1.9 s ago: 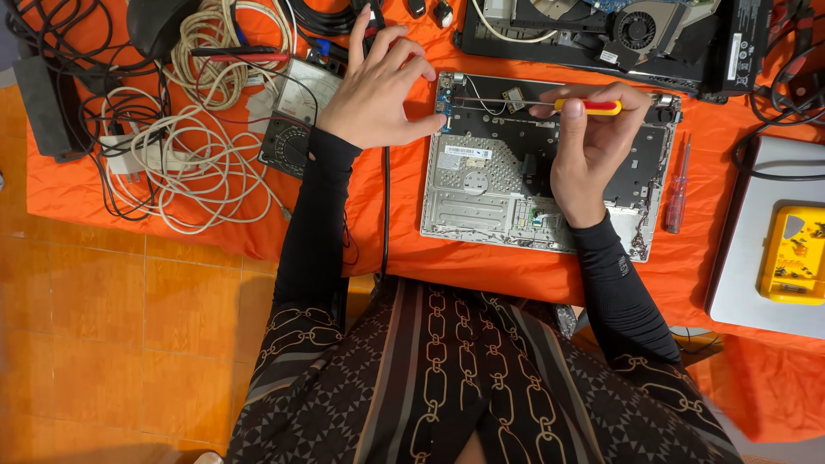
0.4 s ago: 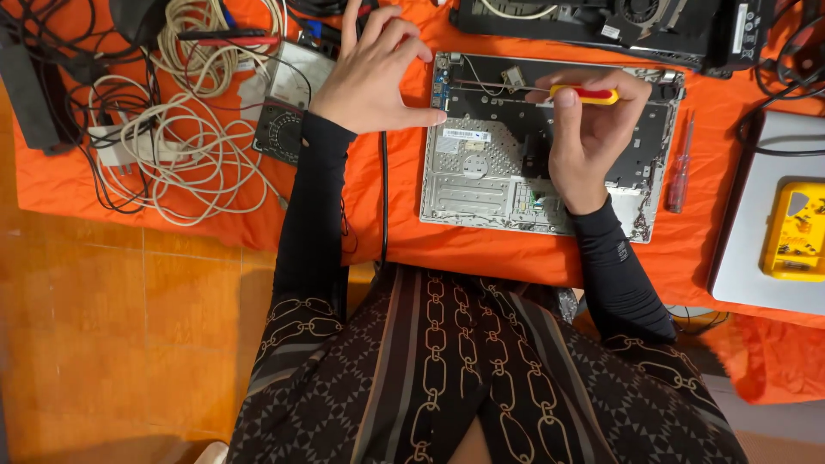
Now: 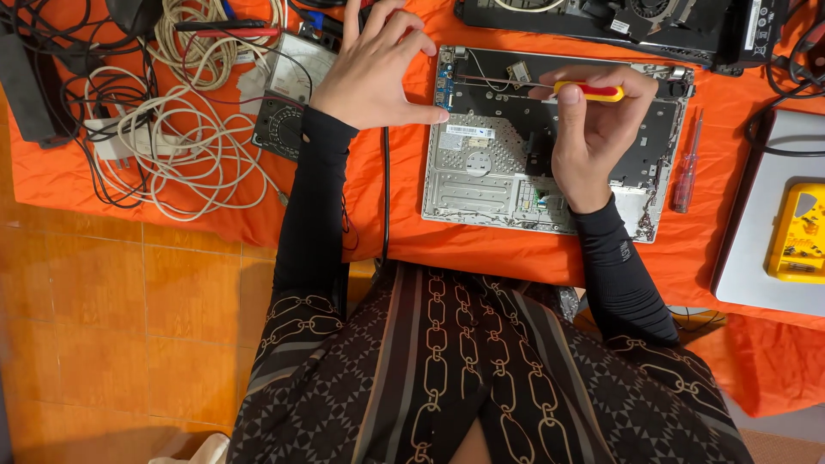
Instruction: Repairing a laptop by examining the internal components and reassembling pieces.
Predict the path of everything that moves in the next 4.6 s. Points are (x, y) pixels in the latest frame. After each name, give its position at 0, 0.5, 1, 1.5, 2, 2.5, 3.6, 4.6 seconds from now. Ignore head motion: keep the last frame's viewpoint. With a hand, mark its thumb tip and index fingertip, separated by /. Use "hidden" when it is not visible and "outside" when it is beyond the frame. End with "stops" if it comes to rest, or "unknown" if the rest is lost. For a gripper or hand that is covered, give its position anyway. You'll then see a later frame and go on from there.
yellow and red screwdriver: (554, 88) (546, 88) (522, 56) outside hidden hidden hidden hidden
left hand: (441, 118)/(424, 59) (440, 116)/(422, 55) (441, 113)/(419, 42) (444, 110)/(429, 29) (441, 113)/outside (438, 105)/(433, 21) (434, 81)/(439, 24) (444, 106)/(448, 3)
right hand: (568, 87)/(595, 85) (556, 89)/(585, 88) (514, 52)/(535, 30) outside (438, 36)/outside (462, 50)/outside (470, 81)/(437, 40) (476, 53)/outside

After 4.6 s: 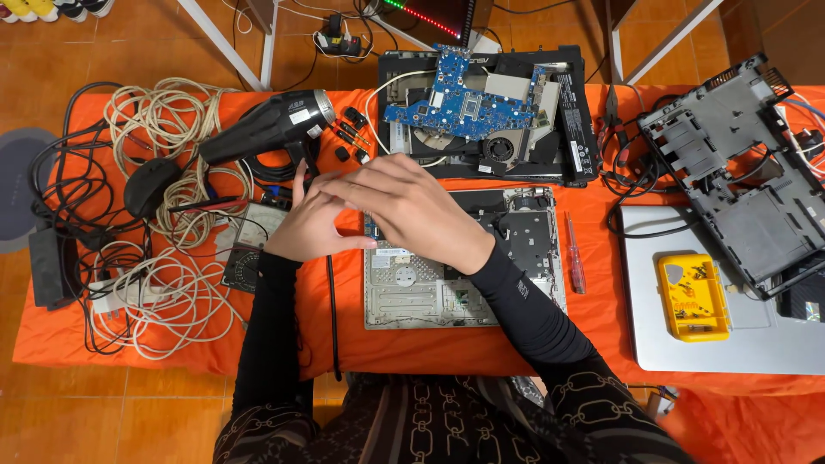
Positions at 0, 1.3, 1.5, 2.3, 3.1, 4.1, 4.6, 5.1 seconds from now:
right hand: (359, 209)/(325, 183) (348, 200)/(326, 171) (357, 190)/(331, 161) (358, 190)/(329, 163) (355, 192)/(338, 170) (366, 184)/(345, 160) (362, 185)/(342, 158) (366, 186)/(358, 167)

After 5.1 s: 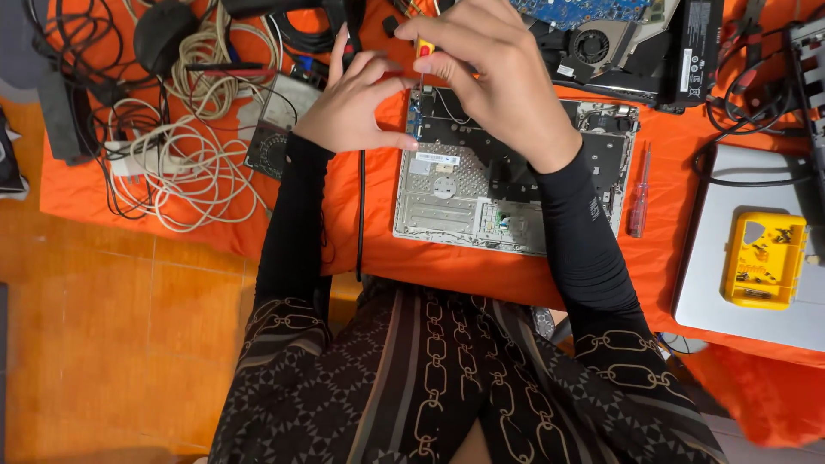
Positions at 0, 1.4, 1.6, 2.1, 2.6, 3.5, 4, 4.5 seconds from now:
yellow and red screwdriver: (424, 62) outside outside (725, 204) (651, 225) stops
blue motherboard: (580, 10) (580, 10) (580, 10) (580, 10) (580, 10) outside hidden hidden
left hand: (414, 150)/(409, 84) (418, 143)/(418, 72) (418, 144)/(420, 74) (420, 141)/(420, 69) (422, 124)/(406, 40) (397, 83)/(392, 32) (403, 73)/(397, 34) (418, 79)/(405, 35)
right hand: (420, 66)/(414, 35) (813, 96)/outside outside (730, 226)/(751, 217) (644, 135)/(681, 92) (550, 38)/outside outside/(732, 5) unknown

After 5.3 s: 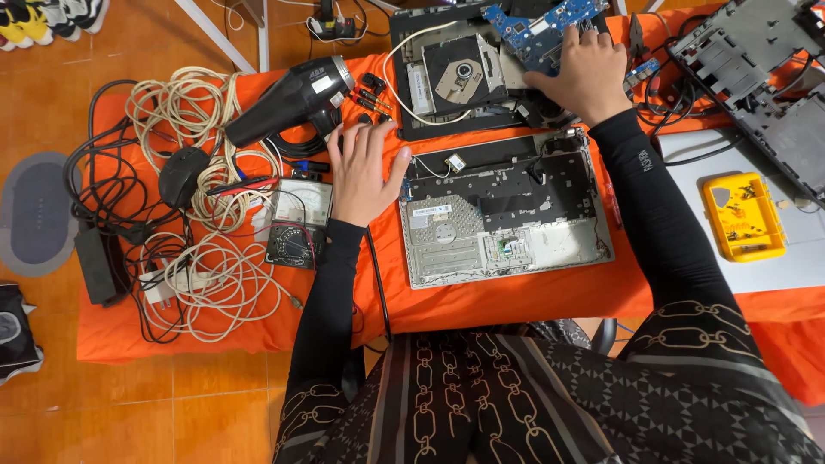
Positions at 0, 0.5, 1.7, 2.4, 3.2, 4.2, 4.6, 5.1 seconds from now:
blue motherboard: (548, 32) (571, 29) (613, 23) (617, 22) (582, 32) (593, 43) stops
optical disc drive: (462, 75) (462, 75) (464, 74) (455, 60) (414, 49) (422, 73) (447, 83) (465, 97)
left hand: (405, 150)/(391, 125) (420, 149)/(399, 116) (447, 123)/(446, 43) (433, 117)/(424, 31) (395, 101)/(362, 19) (418, 121)/(396, 45) (436, 134)/(424, 58) (447, 141)/(441, 70)
right hand: (530, 78)/(577, 36) (523, 47)/(554, 1) (527, 32)/outside (534, 32)/outside (541, 56)/(546, 32) (485, 64)/(494, 52) (478, 54)/(484, 53) outside/(519, 6)

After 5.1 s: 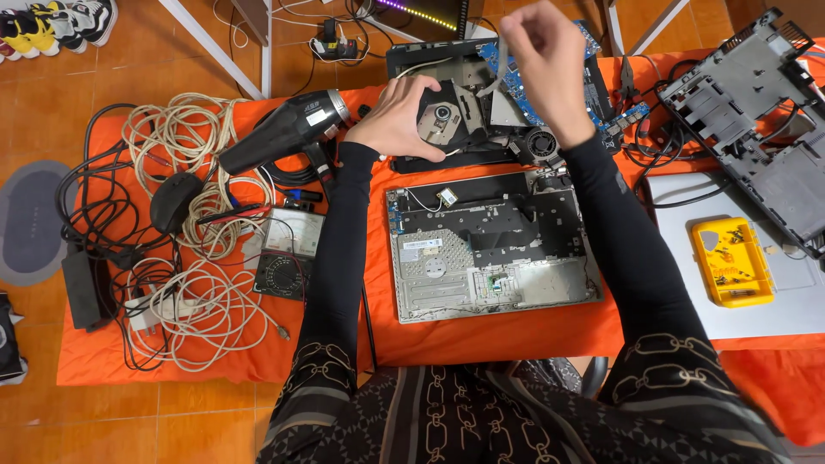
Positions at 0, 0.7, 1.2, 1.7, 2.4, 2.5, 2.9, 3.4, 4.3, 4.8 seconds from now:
optical disc drive: (446, 119) (466, 113) stops
white ribbon cable: (500, 62) (578, 67) (544, 102) (507, 106) (508, 96) (510, 95) (507, 92) (502, 90) (474, 194) (465, 205)
left hand: (438, 158)/(434, 89) (468, 146)/(458, 60) (504, 120)/(505, 102) (508, 119)/(507, 110) (495, 98)/(497, 86) (492, 98)/(495, 78) (491, 97)/(483, 58) (489, 101)/(468, 57) (462, 199)/(456, 188) (424, 208)/(418, 175)
right hand: (505, 24)/(508, 31) (601, 31)/(594, 37) (555, 71)/(551, 70) (522, 97)/(515, 85) (525, 115)/(521, 106) (529, 113)/(526, 103) (534, 111)/(527, 92) (517, 115)/(517, 83) (482, 204)/(481, 188) (480, 212)/(476, 196)

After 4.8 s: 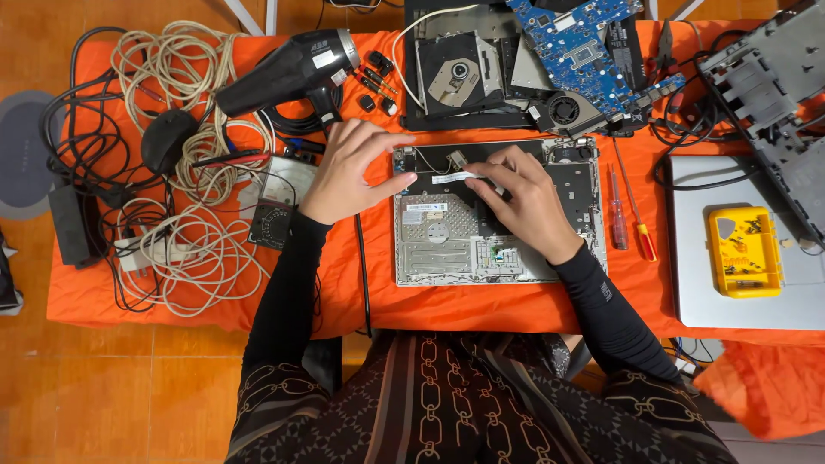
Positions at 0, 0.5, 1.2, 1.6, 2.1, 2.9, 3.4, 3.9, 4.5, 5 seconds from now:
white ribbon cable: (458, 177) (458, 177) (451, 183) (447, 176) (450, 173) (443, 184) (439, 185) (437, 189) stops
left hand: (411, 177)/(408, 138) (415, 202)/(410, 144) (407, 198)/(401, 167) (417, 181)/(395, 185) (420, 184)/(397, 186) (411, 199)/(405, 177) (418, 197)/(410, 183) (417, 193)/(408, 189) (410, 188)/(403, 184) (408, 186)/(395, 185)
right hand: (472, 185)/(470, 168) (463, 187)/(462, 170) (458, 188)/(459, 176) (457, 186)/(457, 172) (458, 182)/(458, 170) (452, 193)/(452, 180) (447, 193)/(446, 182) (440, 198)/(442, 177) (433, 195)/(434, 183) (434, 196)/(435, 183)

